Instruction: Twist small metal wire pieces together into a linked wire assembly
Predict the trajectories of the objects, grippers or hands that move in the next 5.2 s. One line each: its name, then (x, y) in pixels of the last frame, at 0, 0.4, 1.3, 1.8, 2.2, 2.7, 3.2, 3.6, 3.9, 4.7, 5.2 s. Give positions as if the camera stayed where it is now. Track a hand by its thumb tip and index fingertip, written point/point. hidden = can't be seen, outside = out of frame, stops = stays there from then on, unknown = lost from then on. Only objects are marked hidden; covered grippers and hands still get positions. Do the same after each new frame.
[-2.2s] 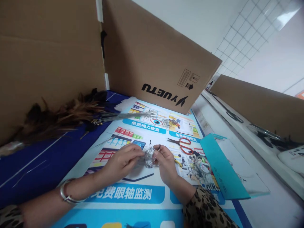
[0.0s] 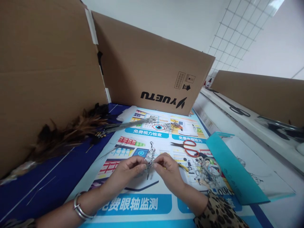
left hand: (146, 165)/(147, 165) (144, 161)/(146, 162) (144, 161)/(143, 156) (147, 165)/(142, 159) (144, 160)/(143, 155) (142, 157)/(140, 152) (143, 160)/(140, 154) (141, 158)/(143, 158) (142, 159)/(143, 158) (145, 163)/(146, 159) (145, 164)/(145, 162)

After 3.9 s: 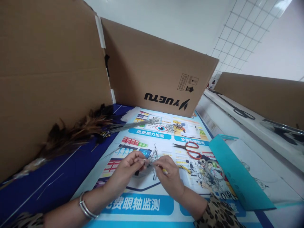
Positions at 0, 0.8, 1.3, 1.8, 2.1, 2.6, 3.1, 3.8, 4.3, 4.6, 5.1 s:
left hand: (145, 159)/(146, 159) (148, 163)/(149, 160) (148, 164)/(148, 163) (147, 163)/(147, 167) (147, 165)/(147, 163) (148, 162)/(147, 167) (143, 156)/(145, 163) (147, 161)/(146, 164) (148, 163)/(149, 165) (150, 167)/(149, 171) (146, 162)/(148, 164)
right hand: (159, 167)/(153, 164) (156, 169)/(153, 165) (157, 168)/(153, 166) (157, 167)/(154, 166) (157, 167)/(154, 165) (155, 171)/(150, 167) (160, 166)/(158, 162) (160, 162)/(160, 160) (159, 164)/(159, 159) (157, 167)/(157, 162) (160, 164)/(160, 161)

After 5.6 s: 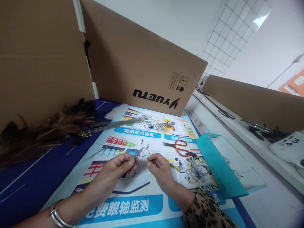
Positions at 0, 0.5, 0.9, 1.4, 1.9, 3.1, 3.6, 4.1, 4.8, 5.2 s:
left hand: (135, 159)/(137, 162) (133, 158)/(134, 162) (132, 157)/(133, 160) (132, 158)/(132, 161) (133, 158)/(134, 161) (129, 153)/(127, 150) (130, 162)/(128, 160) (132, 159)/(136, 155) (135, 164)/(137, 163) (140, 171)/(141, 169)
right hand: (149, 164)/(149, 160) (148, 163)/(148, 161) (148, 165)/(147, 162) (151, 162)/(148, 160) (147, 164)/(147, 156) (155, 157)/(152, 159) (153, 159)/(152, 161) (151, 166)/(149, 164) (147, 165)/(149, 165) (144, 165)/(149, 167)

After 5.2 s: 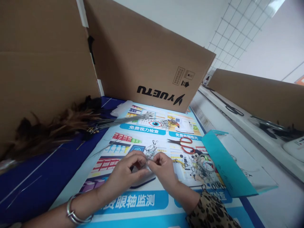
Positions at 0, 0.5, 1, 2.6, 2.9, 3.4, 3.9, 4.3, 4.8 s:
bunch of linked silver wire pieces: (150, 156) (148, 156) (147, 157) (143, 156) (143, 158) stops
left hand: (146, 167)/(146, 165) (142, 159)/(141, 162) (142, 159)/(141, 159) (137, 153)/(136, 151) (136, 156)/(136, 153) unknown
right hand: (149, 162)/(154, 163) (151, 161)/(153, 163) (154, 159)/(154, 161) (155, 175)/(153, 176) (187, 162)/(186, 162) (186, 167)/(185, 165) (186, 159)/(183, 162) (182, 156)/(176, 155) (182, 158)/(179, 158)

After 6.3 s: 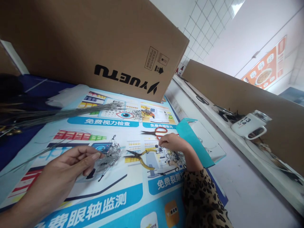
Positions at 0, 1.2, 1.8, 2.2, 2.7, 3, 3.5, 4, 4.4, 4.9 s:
yellow-handled pliers: (142, 156) (142, 156) (146, 155) (149, 151) (157, 151) (155, 147) stops
small dark metal wire clasp: hidden hidden hidden hidden hidden hidden hidden hidden (133, 146) (136, 152)
right hand: (164, 144)/(160, 147) (158, 147)/(155, 147) (158, 150)/(154, 151) (161, 145)/(156, 148) (170, 149)/(167, 151) (167, 148)/(165, 149) (166, 142)/(164, 142) (167, 147)/(168, 148) (152, 139)/(149, 139) (143, 156)/(136, 152)

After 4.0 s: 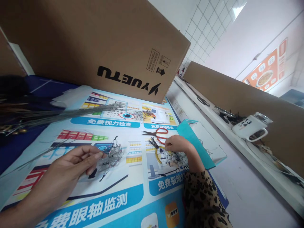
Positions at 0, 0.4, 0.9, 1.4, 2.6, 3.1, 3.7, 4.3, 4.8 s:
small dark metal wire clasp: hidden (134, 147) (137, 152) (141, 158) (111, 152) (115, 156) (113, 160) stops
left hand: (102, 155)/(101, 153) (102, 154)/(101, 151) (100, 153)/(100, 151) (101, 154)/(101, 153) (101, 154)/(105, 150) (107, 158)/(109, 153) (103, 165)/(111, 157) (104, 162)/(109, 157) (106, 164)/(106, 155)
right hand: (168, 148)/(168, 149) (153, 139)/(150, 139) (144, 156)/(137, 153) (144, 159)/(142, 157) (117, 151)/(109, 153) (119, 156)/(112, 156) (116, 161)/(111, 158) (119, 157)/(114, 155) (117, 160)/(113, 156)

